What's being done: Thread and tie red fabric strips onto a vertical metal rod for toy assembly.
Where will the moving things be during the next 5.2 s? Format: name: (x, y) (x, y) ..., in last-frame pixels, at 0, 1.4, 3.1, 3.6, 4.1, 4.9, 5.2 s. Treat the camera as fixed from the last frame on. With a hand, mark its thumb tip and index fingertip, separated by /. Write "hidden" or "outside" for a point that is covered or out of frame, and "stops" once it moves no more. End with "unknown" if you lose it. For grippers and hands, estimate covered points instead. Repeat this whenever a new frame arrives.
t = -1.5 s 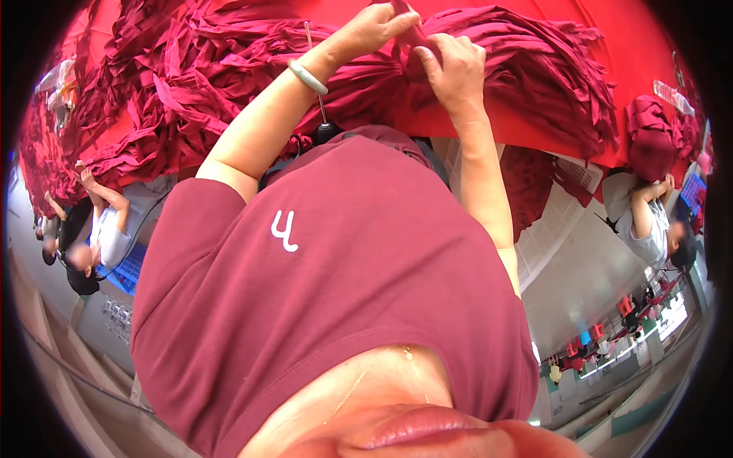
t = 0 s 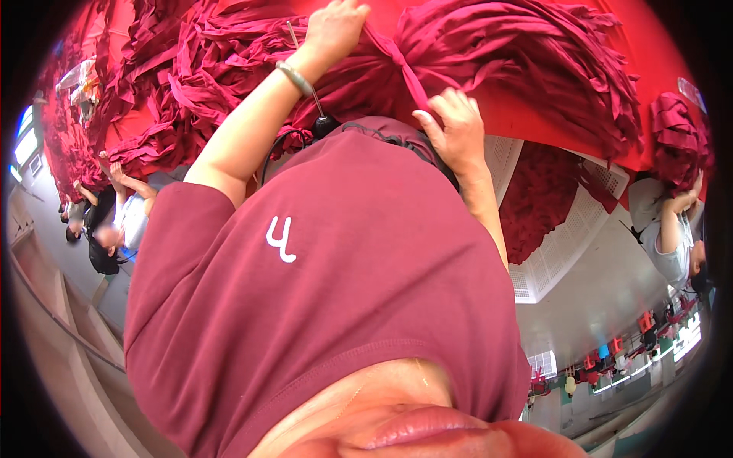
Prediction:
bundle of red fabric strips: (399, 57) (422, 55) (257, 46) (196, 181) (179, 283) (210, 307) (209, 323)
left hand: (356, 22)/(359, 18) (413, 71)/(422, 53) outside unknown
right hand: (417, 111)/(433, 112) outside unknown

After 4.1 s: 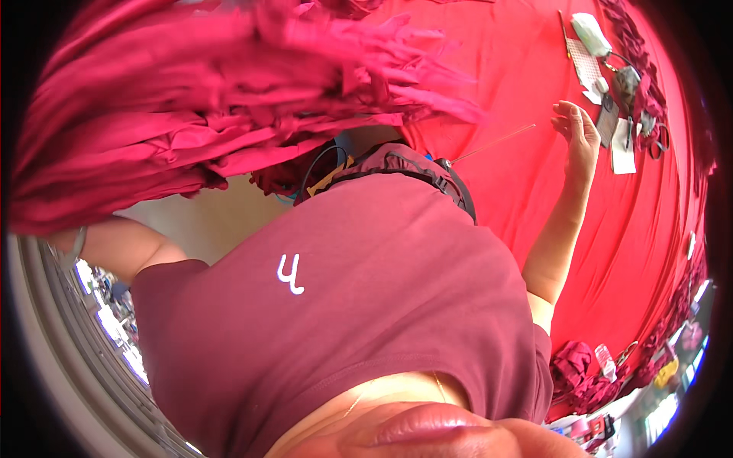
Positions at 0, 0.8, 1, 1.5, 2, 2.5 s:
bundle of red fabric strips: (195, 97) (160, 149) (138, 160) (176, 167) (248, 149) (285, 135)
right hand: (574, 108)/(563, 104) (566, 86)/(561, 87) (541, 79)/(537, 79) (545, 103)/(542, 104) (550, 121)/(548, 121) (525, 181)/(524, 182)

